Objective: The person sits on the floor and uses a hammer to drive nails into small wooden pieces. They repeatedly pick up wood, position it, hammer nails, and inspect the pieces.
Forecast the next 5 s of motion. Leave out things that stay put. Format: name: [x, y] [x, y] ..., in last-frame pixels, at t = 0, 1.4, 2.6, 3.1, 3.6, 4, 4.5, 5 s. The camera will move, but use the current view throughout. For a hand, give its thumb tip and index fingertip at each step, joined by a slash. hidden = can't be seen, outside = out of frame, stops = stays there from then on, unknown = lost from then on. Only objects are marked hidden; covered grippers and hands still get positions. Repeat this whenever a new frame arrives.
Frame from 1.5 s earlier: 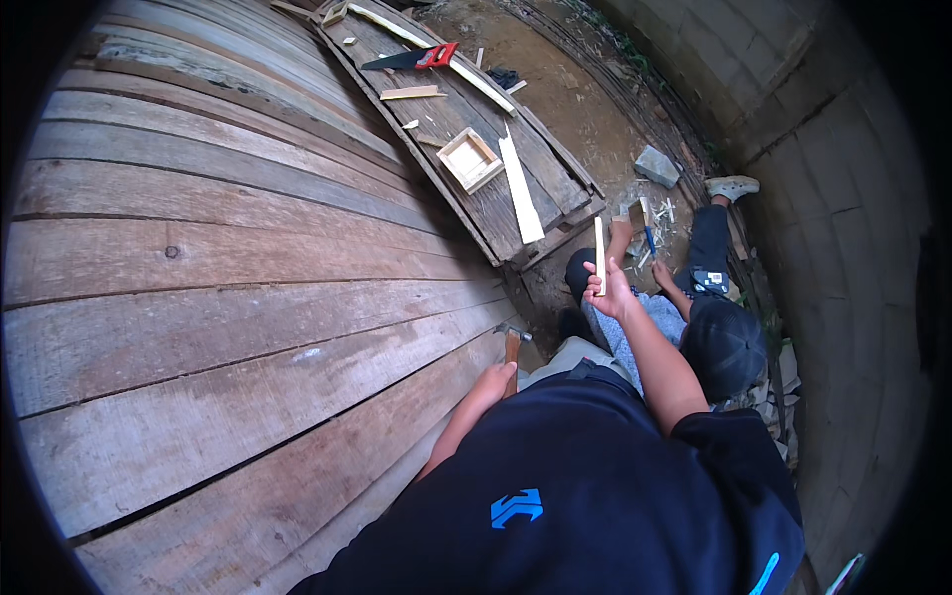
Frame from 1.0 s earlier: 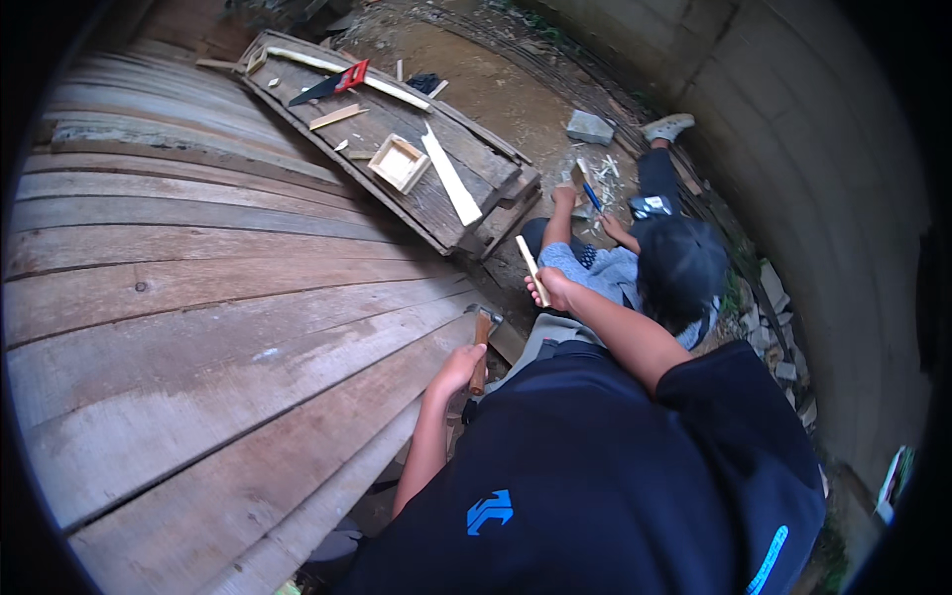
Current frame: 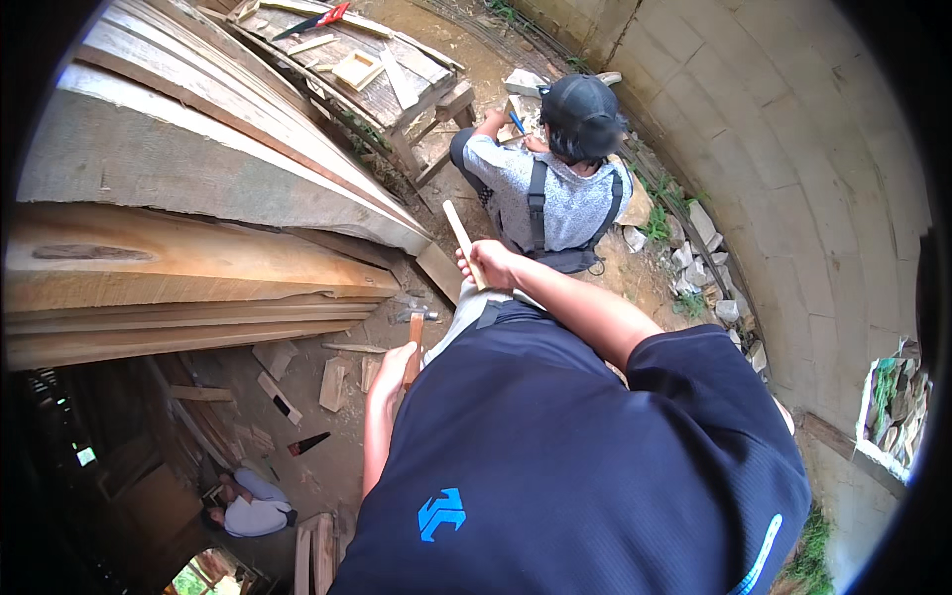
claw hammer with wooden handle: [415, 342] [410, 443] [373, 512] [355, 535] [297, 521] [287, 527] [316, 516] [301, 471]
thin pale wooden strip: [464, 244] [378, 317] [339, 338] [292, 446] [290, 374] [245, 412] [226, 435] [215, 455]
left hand: [414, 339]/[423, 351] [403, 443]/[420, 440] [371, 512]/[380, 506] [355, 536]/[360, 533] [297, 522]/[303, 521] [286, 527]/[290, 527] [316, 516]/[316, 512] [294, 465]/[296, 464]
right hand: [468, 254]/[456, 254] [388, 314]/[392, 311] [349, 338]/[351, 332] [299, 443]/[298, 437] [304, 369]/[303, 366] [253, 415]/[257, 405] [230, 429]/[229, 424] [219, 452]/[225, 456]

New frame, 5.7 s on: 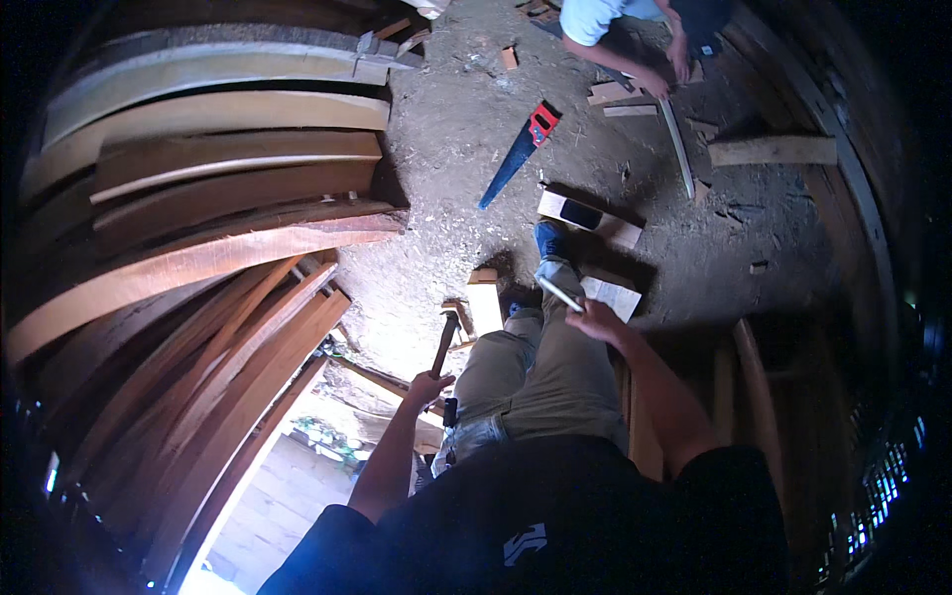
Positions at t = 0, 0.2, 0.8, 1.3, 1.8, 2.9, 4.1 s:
claw hammer with wooden handle: [443, 347] [458, 367] [493, 384] [499, 387] [456, 374] [406, 318] [455, 275]
thin pale wooden strip: [565, 297] [556, 331] [544, 344] [536, 350] [473, 319] [478, 307] [470, 301]
left hand: [457, 379]/[441, 387] [474, 394]/[463, 406] [513, 391]/[514, 412] [521, 419]/[519, 423] [469, 392]/[472, 402] [422, 322]/[424, 323] [474, 309]/[470, 306]
right hand: [568, 317]/[574, 313] [555, 354]/[585, 341] [555, 349]/[572, 338] [548, 347]/[563, 336] [478, 310]/[483, 292] [443, 284]/[444, 282] [466, 276]/[468, 270]

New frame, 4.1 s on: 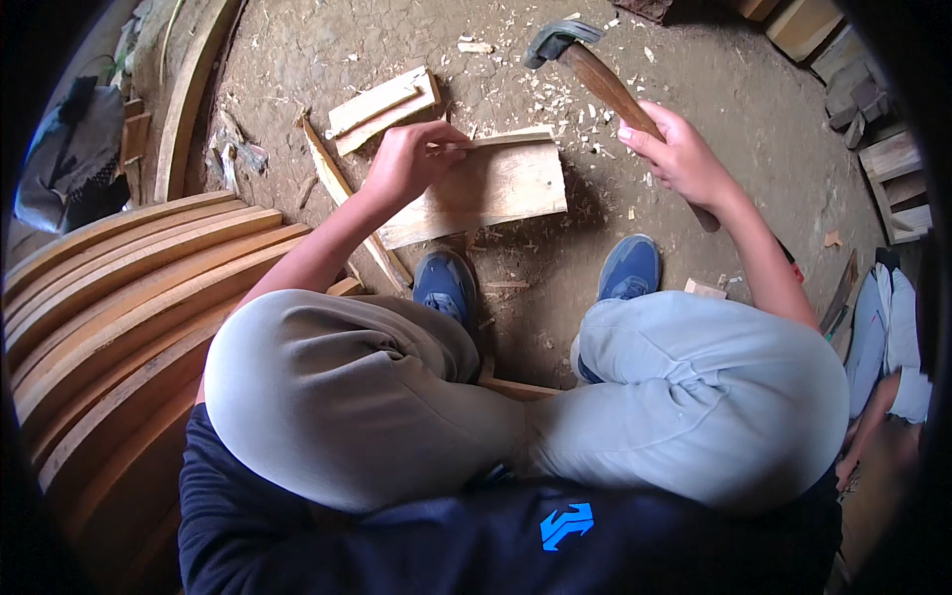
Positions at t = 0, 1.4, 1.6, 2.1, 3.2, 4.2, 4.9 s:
claw hammer with wooden handle: [613, 98] [599, 157] [613, 137] [578, 150] [619, 153] [612, 74] [577, 109]
thin pale wooden strip: [491, 140] [493, 151] [493, 150] [490, 156] [493, 150] [512, 155] [502, 150]
left hand: [462, 153]/[466, 141] [473, 165]/[472, 156] [474, 165]/[473, 154] [473, 165]/[471, 155] [475, 161]/[473, 152] [482, 172]/[484, 162] [479, 129]/[452, 109]
right hand: [622, 131]/[622, 137] [627, 184]/[633, 171] [620, 181]/[632, 167] [600, 178]/[616, 163] [643, 183]/[652, 171] [591, 137]/[610, 115] [579, 166]/[596, 149]

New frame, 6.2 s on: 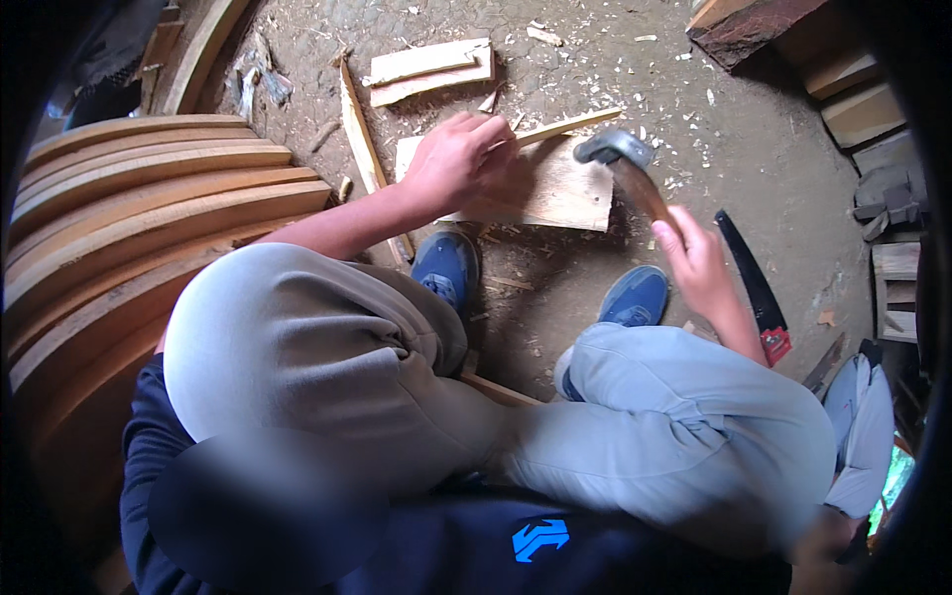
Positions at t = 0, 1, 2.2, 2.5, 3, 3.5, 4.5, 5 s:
claw hammer with wooden handle: [643, 190] [626, 180] [633, 174] [618, 173] [626, 170] [619, 156] [643, 149] [641, 178]
thin pale wooden strip: [547, 129] [544, 157] [550, 153] [545, 154] [547, 150] [544, 155] stops
left hand: [507, 154]/[501, 141] [513, 163]/[498, 150] [519, 169]/[501, 160] [518, 169]/[501, 160] [519, 169]/[502, 157] [517, 161]/[498, 159] [519, 166]/[503, 168] [518, 171]/[497, 160]
right hand: [660, 225]/[660, 217] [646, 215]/[648, 197] [647, 213]/[650, 196] [640, 212]/[642, 190] [637, 213]/[641, 189] [636, 197]/[643, 179] [652, 202]/[658, 189] [663, 211]/[668, 203]

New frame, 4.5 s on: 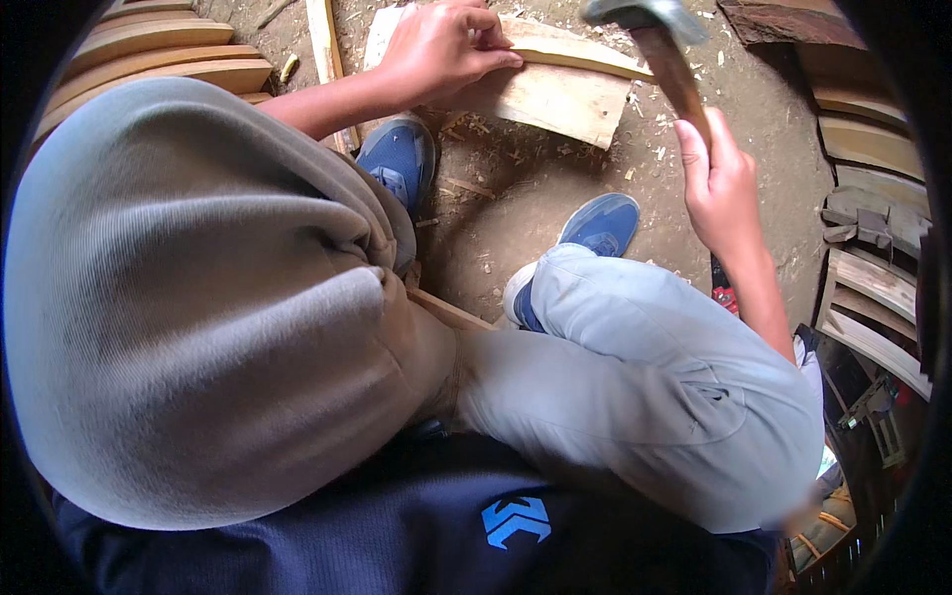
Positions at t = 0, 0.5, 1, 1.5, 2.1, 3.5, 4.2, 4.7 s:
claw hammer with wooden handle: [674, 77] [657, 105] [685, 100] [699, 99] [690, 84] [675, 127] [674, 137] [716, 150]
thin pale wooden strip: [559, 54] [555, 58] [566, 60] [570, 64] [568, 66] [564, 68] [560, 73] [574, 70]
right hand: [672, 131]/[677, 121] [675, 144]/[680, 138] [684, 147]/[691, 139] [702, 147]/[706, 144] [700, 129]/[702, 130] [690, 171]/[698, 162] [691, 181]/[701, 176] [706, 185]/[713, 177]

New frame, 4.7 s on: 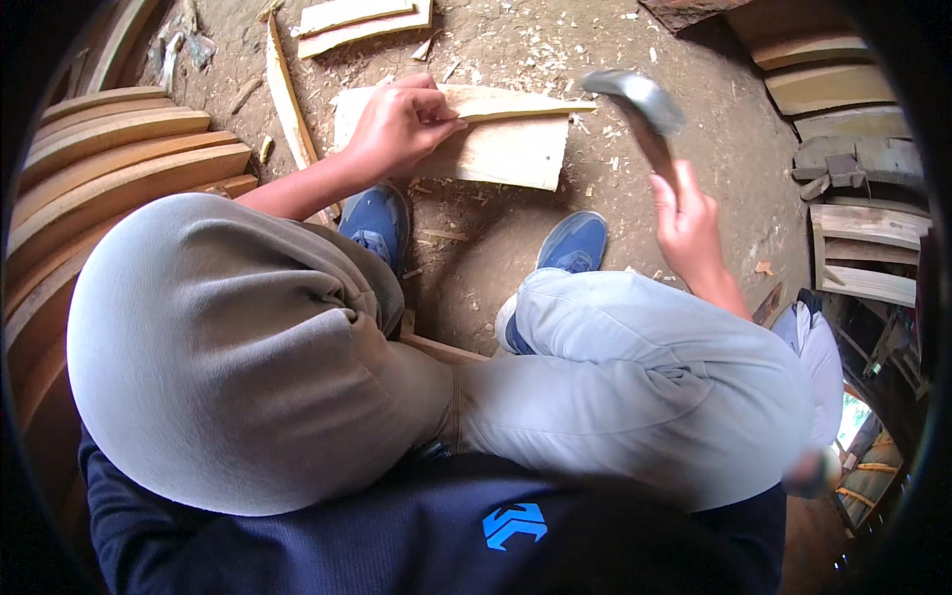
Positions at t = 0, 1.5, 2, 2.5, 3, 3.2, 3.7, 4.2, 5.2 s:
claw hammer with wooden handle: [653, 144] [602, 153] [643, 149] [637, 156] [617, 154] [630, 151] [592, 177] [552, 143] [552, 143]
thin pale wooden strip: [509, 107] [484, 113] [488, 107] [487, 110] [486, 113] [487, 110] [489, 78] [514, 85] [518, 76]
left hand: [458, 122]/[439, 120] [421, 119]/[407, 119] [421, 117]/[410, 118] [422, 112]/[409, 113] [421, 122]/[409, 119] [422, 124]/[411, 119] [419, 105]/[412, 94] [433, 89]/[427, 81] [435, 88]/[437, 83]
right hand: [650, 181]/[656, 171] [621, 183]/[631, 170] [636, 179]/[644, 170] [634, 185]/[644, 175] [631, 190]/[638, 179] [631, 185]/[638, 177] [605, 197]/[614, 168] [584, 106]/[586, 83] [573, 107]/[575, 101]

